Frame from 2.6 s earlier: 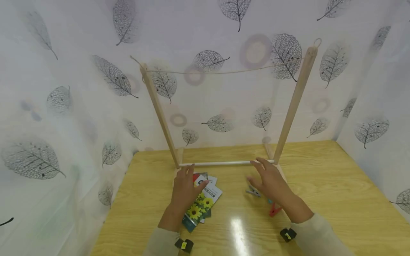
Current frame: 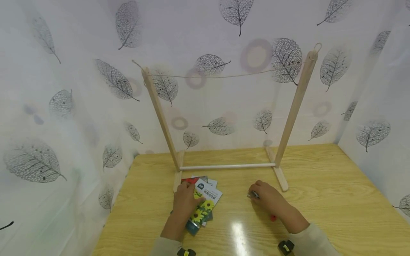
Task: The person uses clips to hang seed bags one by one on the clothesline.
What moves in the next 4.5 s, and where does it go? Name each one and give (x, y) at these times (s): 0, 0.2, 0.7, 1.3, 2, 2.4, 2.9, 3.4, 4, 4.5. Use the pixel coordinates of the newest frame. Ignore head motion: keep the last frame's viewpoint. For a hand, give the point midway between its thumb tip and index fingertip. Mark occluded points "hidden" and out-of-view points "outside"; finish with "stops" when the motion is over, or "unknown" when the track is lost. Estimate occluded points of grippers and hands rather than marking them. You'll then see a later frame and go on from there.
sunflower seed packet: (204, 205) (203, 204) (203, 204) (203, 203) (203, 202) (203, 201) (203, 199) (203, 198) (202, 195) (201, 193)
gray clothespin: (253, 195) (253, 194) (252, 194) (253, 195) (253, 194) (253, 191) (253, 189) (251, 188) (249, 187) (247, 187)
left hand: (200, 193) (199, 193) (199, 193) (199, 192) (199, 189) (196, 185) (194, 183) (193, 182) (193, 179) (191, 177)
right hand: (251, 198) (250, 198) (249, 198) (250, 199) (250, 197) (249, 195) (248, 190) (247, 188) stops

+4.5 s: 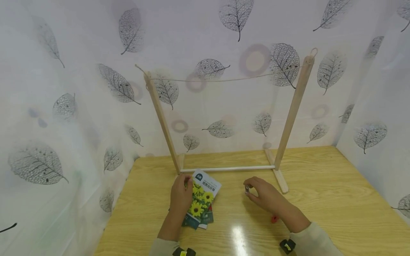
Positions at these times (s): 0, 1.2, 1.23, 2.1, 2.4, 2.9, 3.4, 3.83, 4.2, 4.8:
sunflower seed packet: (202, 195) (200, 188) (200, 187) (196, 184) (195, 183) (193, 181) (193, 175) (195, 173) (194, 171) (191, 165)
gray clothespin: (247, 188) (244, 179) (244, 179) (244, 175) (242, 173) (239, 169) (239, 166) (239, 164) (239, 160) (237, 153)
left hand: (192, 179) (187, 174) (186, 174) (181, 172) (179, 172) (176, 170) (176, 168) (179, 168) (178, 166) (175, 160)
right hand: (245, 190) (242, 181) (242, 181) (242, 177) (241, 175) (238, 171) (238, 167) (239, 165) (239, 161) (238, 153)

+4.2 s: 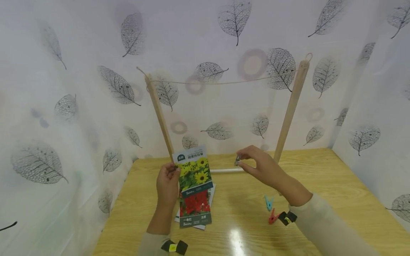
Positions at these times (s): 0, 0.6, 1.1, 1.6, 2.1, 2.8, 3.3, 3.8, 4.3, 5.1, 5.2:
sunflower seed packet: (193, 172) (190, 166) (187, 163) (186, 160) (186, 157) (187, 155) (188, 152) (186, 148) (185, 141) (187, 134) (187, 133)
gray clothespin: (237, 161) (235, 154) (237, 144) (237, 137) (237, 132) (235, 124) (228, 113) (218, 102) (209, 91) (194, 74) (192, 71)
left hand: (177, 167) (174, 161) (172, 158) (169, 155) (169, 152) (170, 150) (170, 146) (168, 142) (167, 135) (168, 127) (168, 126)
right hand: (237, 162) (236, 154) (238, 144) (239, 137) (240, 131) (239, 122) (229, 111) (218, 100) (208, 87) (193, 66) (191, 65)

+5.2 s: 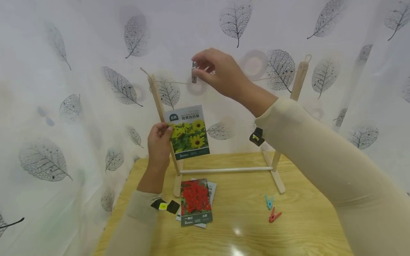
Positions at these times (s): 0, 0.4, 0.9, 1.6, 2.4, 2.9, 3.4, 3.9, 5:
sunflower seed packet: (188, 132) (186, 130) (186, 128) (184, 125) (183, 124) (183, 122) (183, 120) (182, 120) (179, 118)
gray clothespin: (194, 72) (188, 68) (181, 70) (179, 75) (174, 84) (175, 88) stops
left hand: (170, 126) (168, 122) (168, 121) (166, 118) (164, 115) (163, 114) (162, 111) stops
right hand: (193, 65) (186, 60) (179, 62) (175, 66) (170, 76) (172, 79) stops

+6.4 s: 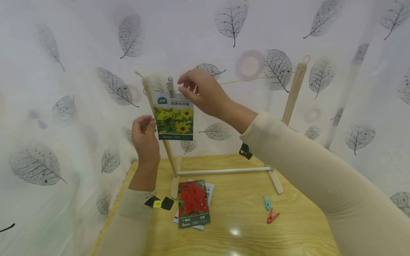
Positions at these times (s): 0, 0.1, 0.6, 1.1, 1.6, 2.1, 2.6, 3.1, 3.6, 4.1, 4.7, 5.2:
left hand: (151, 119) (151, 119) (156, 121) (159, 123) (161, 126) (163, 130) (165, 137) (165, 142) (167, 144) (169, 148) (170, 154) (173, 160)
right hand: (179, 86) (180, 89) (188, 97) (192, 106) (197, 114) (204, 119) (209, 127) (212, 132) (217, 137) (221, 143) (229, 149) (232, 156)

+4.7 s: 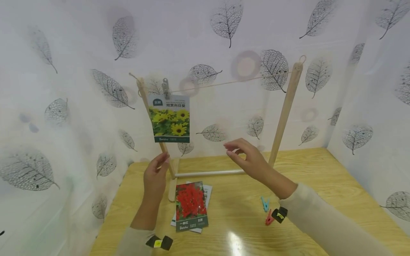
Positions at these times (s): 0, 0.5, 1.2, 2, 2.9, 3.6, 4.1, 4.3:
left hand: (167, 156) (170, 162) (174, 171) (178, 179) (180, 191) (179, 198) (178, 201) (178, 203)
right hand: (226, 150) (230, 157) (235, 166) (239, 175) (248, 185) (254, 192) (258, 197) (259, 199)

